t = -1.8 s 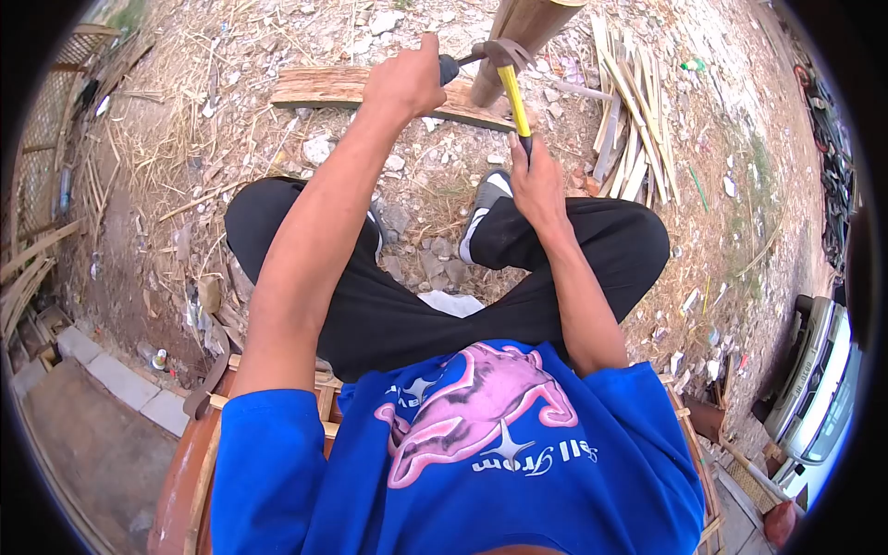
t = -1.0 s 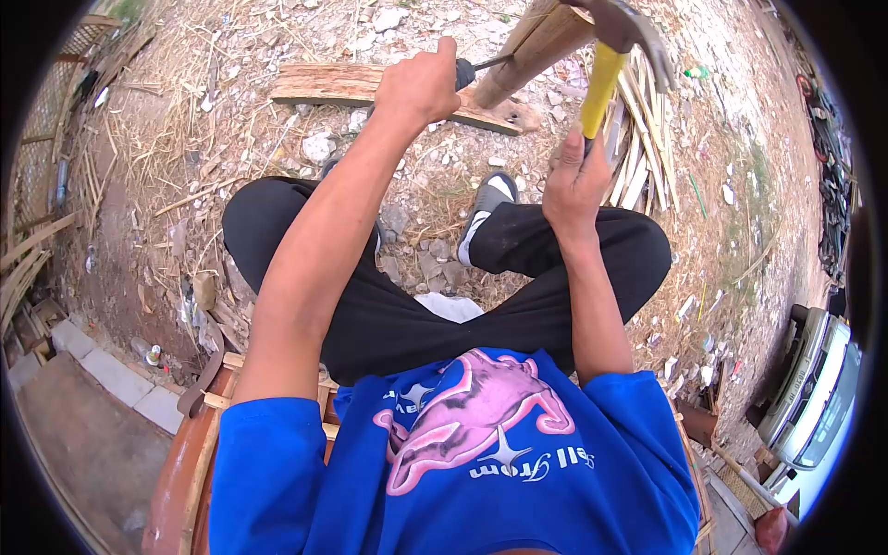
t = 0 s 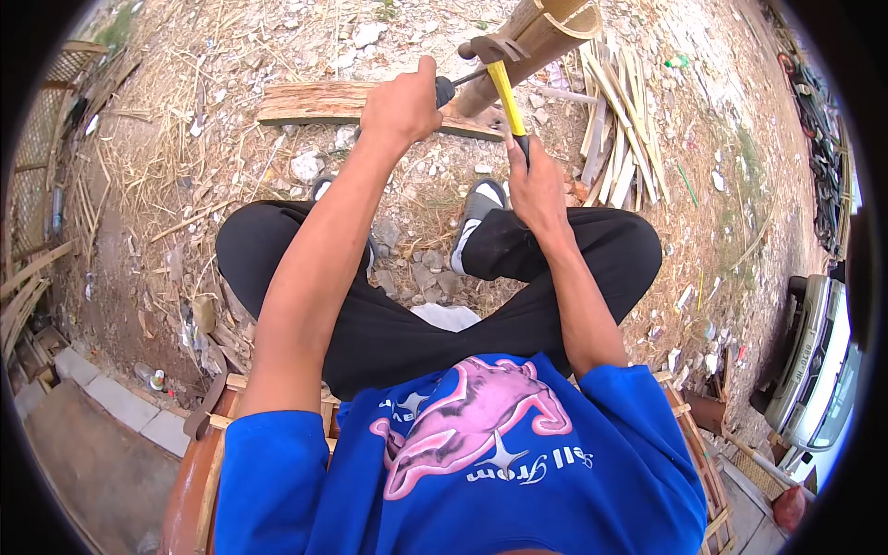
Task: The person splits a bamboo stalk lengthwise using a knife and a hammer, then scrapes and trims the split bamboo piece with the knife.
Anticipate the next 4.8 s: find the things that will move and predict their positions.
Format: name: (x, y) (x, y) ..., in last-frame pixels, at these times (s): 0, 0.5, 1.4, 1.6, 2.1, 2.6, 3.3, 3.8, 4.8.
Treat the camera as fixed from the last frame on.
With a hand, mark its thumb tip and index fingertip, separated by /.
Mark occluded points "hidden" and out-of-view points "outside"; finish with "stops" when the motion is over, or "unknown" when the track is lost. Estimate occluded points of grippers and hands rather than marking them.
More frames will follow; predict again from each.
yellow-handled claw hammer: (508, 100) (518, 86) (529, 80) (551, 100) (507, 103) (530, 109) (598, 88) (567, 94) (520, 102)
thick bamboo stalk: (527, 49) (520, 50) (513, 46) (511, 48) (539, 55) (513, 34) (520, 43) (513, 55) (520, 34)
right hand: (508, 141)/(522, 150) (515, 131)/(523, 136) (528, 128)/(533, 135) (523, 136)/(528, 143) (519, 137)/(530, 151) (531, 153)/(539, 163) (551, 118)/(552, 127) (536, 130)/(543, 135) (525, 142)/(535, 148)

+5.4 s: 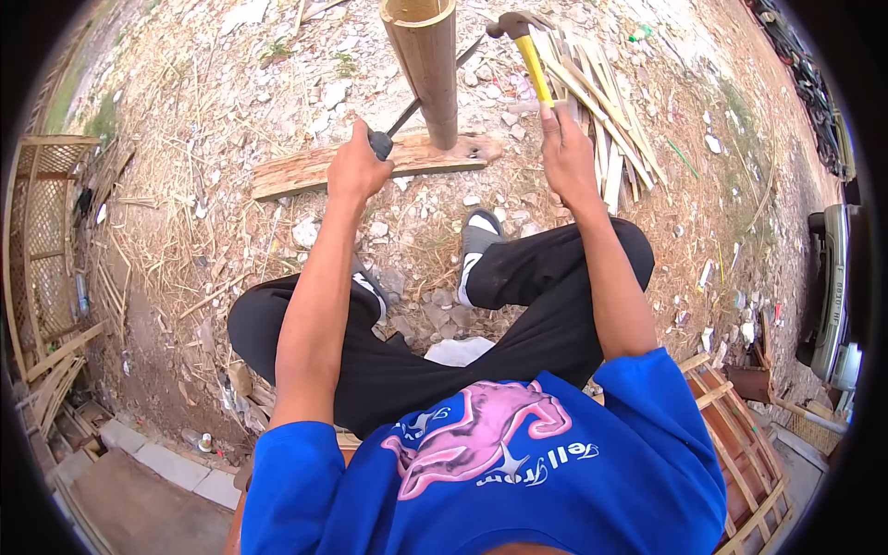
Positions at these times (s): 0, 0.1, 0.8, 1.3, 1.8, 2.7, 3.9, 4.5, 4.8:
yellow-handled claw hammer: (537, 72) (505, 91) (529, 51) (514, 77) (497, 92) (491, 90) (494, 103) (489, 98) (489, 76)
long black-handled knife: (402, 119) (404, 117) (419, 122) (400, 124) (379, 115) (373, 109) (383, 119) (380, 115) (377, 108)
thick bamboo stalk: (430, 67) (429, 65) (453, 74) (429, 72) (418, 72) (414, 75) (416, 66) (432, 72) (422, 70)
left hand: (386, 162)/(365, 139) (388, 161)/(364, 139) (399, 162)/(379, 139) (382, 165)/(363, 142) (354, 151)/(339, 124) (350, 143)/(335, 119) (364, 154)/(347, 134) (353, 148)/(342, 121) (349, 141)/(339, 115)
right hand: (546, 114)/(549, 127) (515, 120)/(526, 127) (530, 78)/(536, 93) (520, 108)/(526, 122) (506, 124)/(512, 135) (496, 121)/(505, 133) (497, 125)/(503, 135) (491, 130)/(497, 142) (498, 108)/(502, 126)

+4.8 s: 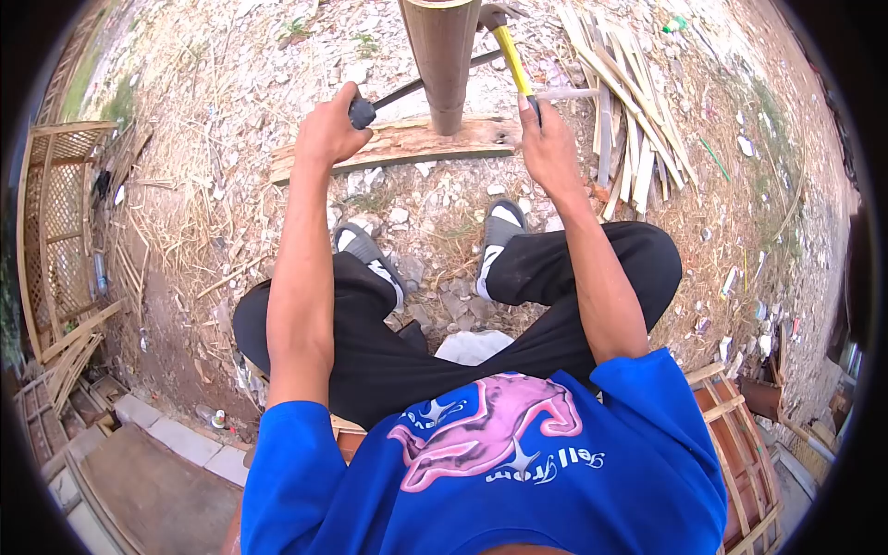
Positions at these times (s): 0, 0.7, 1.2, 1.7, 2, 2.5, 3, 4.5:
yellow-handled claw hammer: (515, 64) (540, 59) (649, 10) (501, 79) (525, 78) (484, 113) (478, 132) (473, 69)
long black-handled knife: (394, 96) (392, 98) (388, 99) (403, 102) (424, 102) (409, 102) (407, 111) (413, 120)
thick bamboo stalk: (443, 55) (435, 54) (436, 57) (452, 55) (474, 52) (448, 51) (448, 61) (452, 71)
left hand: (363, 130)/(353, 102) (361, 134)/(348, 106) (359, 134)/(346, 109) (380, 138)/(364, 111) (395, 141)/(384, 115) (390, 141)/(371, 114) (387, 148)/(370, 123) (391, 157)/(377, 131)
right hand: (524, 101)/(529, 119) (527, 94)/(532, 108) (610, 39)/(566, 52) (504, 110)/(512, 128) (524, 108)/(524, 129) (492, 152)/(503, 159) (488, 158)/(500, 165) (483, 121)/(493, 137)

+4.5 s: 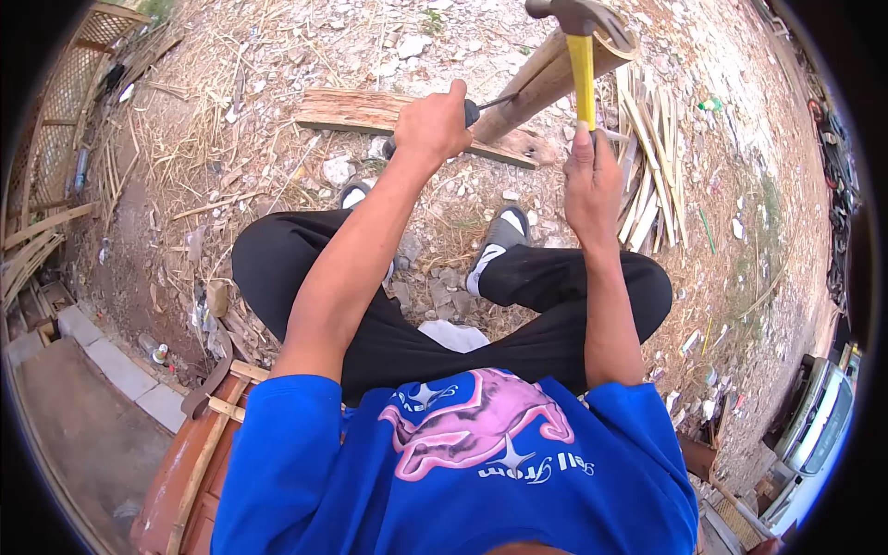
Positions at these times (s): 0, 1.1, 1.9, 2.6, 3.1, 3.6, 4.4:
yellow-handled claw hammer: (584, 86) (558, 129) (732, 109) (576, 73) (560, 125) (748, 80) (547, 105)
thick bamboo stalk: (544, 78) (550, 70) (542, 67) (535, 65) (544, 64) (539, 65) (546, 60)
right hand: (580, 130)/(573, 146) (552, 164)/(563, 179) (647, 129)/(613, 146) (585, 125)/(571, 145) (556, 163)/(560, 180) (712, 130)/(665, 117) (554, 141)/(559, 153)

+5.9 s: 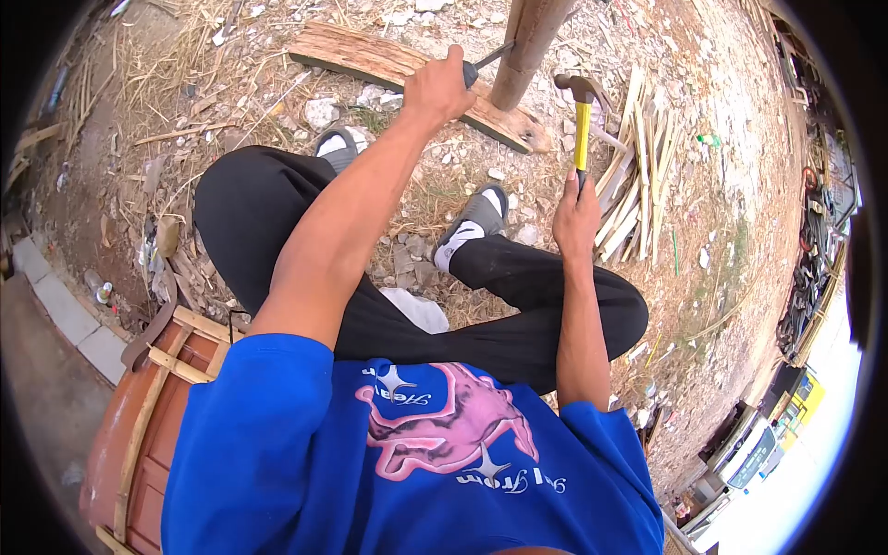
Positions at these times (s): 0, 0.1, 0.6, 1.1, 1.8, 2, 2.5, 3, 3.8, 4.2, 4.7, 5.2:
yellow-handled claw hammer: (581, 137) (588, 132) (622, 122) (599, 127) (592, 115) (590, 112) (680, 126) (580, 209) (568, 214) stops
long black-handled knife: (487, 60) (487, 58) (508, 83) (515, 78) (503, 69) (510, 80) (526, 75) (522, 91) (582, 143) (638, 152) (649, 157) (586, 132)
thick bamboo stalk: (529, 39) (532, 40) (583, 68) (572, 52) (547, 33) (566, 64) (580, 38) (552, 28) (625, 101) (693, 121) (690, 116) (603, 81)
left hand: (466, 92)/(451, 67) (463, 90)/(451, 65) (472, 98)/(473, 72) (476, 96)/(477, 72) (466, 89)/(463, 65) (474, 97)/(476, 74) (495, 104)/(488, 76) (506, 145)/(493, 106) (534, 200)/(531, 169) (280, 213)/(273, 173) (265, 189)/(267, 175) (290, 187)/(289, 173)
right hand: (570, 175)/(568, 188) (580, 169)/(576, 183) (616, 154)/(610, 166) (592, 161)/(590, 168) (734, 129)/(721, 125) (591, 136)/(590, 145) (664, 158)/(651, 163) (575, 232)/(579, 237) (557, 178)/(565, 167) (609, 195)/(619, 185) (633, 205)/(637, 202) (571, 175)/(576, 171)

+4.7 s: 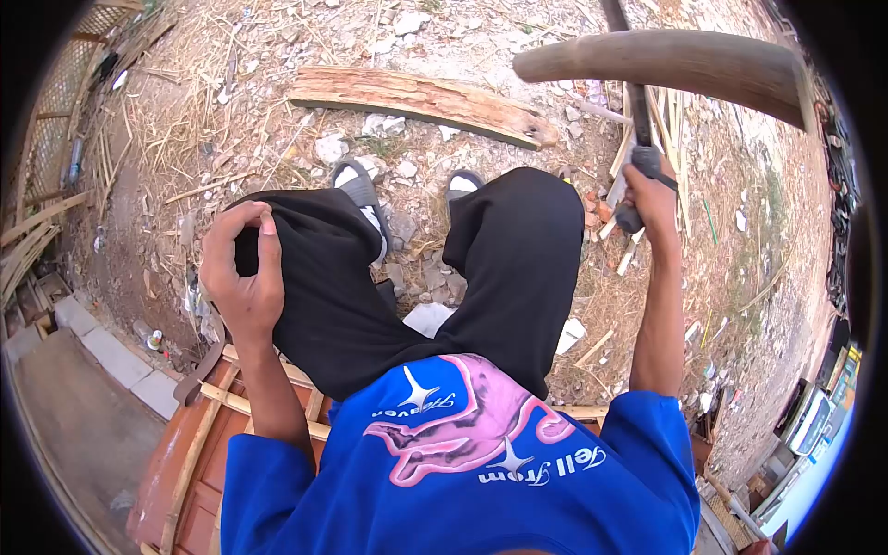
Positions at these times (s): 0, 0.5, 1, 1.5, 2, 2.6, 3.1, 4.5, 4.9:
long black-handled knife: (640, 118) (574, 111) (571, 135) (526, 143) (537, 140) (552, 135) (557, 139) (574, 98) (523, 68)
thick bamboo stalk: (666, 62) (575, 55) (564, 72) (487, 93) (531, 84) (563, 76) (580, 79) (610, 50) (570, 23)
left hand: (261, 220)/(260, 209) (282, 216)/(278, 204) (300, 207)/(295, 191) (514, 82)/(539, 36) (554, 53)/(562, 43) (621, 48)/(621, 39) (655, 60)/(658, 55) (675, 13)/outside (506, 99)/(470, 76)
right hand: (635, 172)/(640, 168) (570, 157)/(575, 153) (578, 178)/(585, 158) (534, 179)/(551, 170) (542, 177)/(554, 161) (549, 175)/(565, 152) (552, 171)/(566, 155) (552, 114)/(565, 108) (487, 95)/(490, 78)

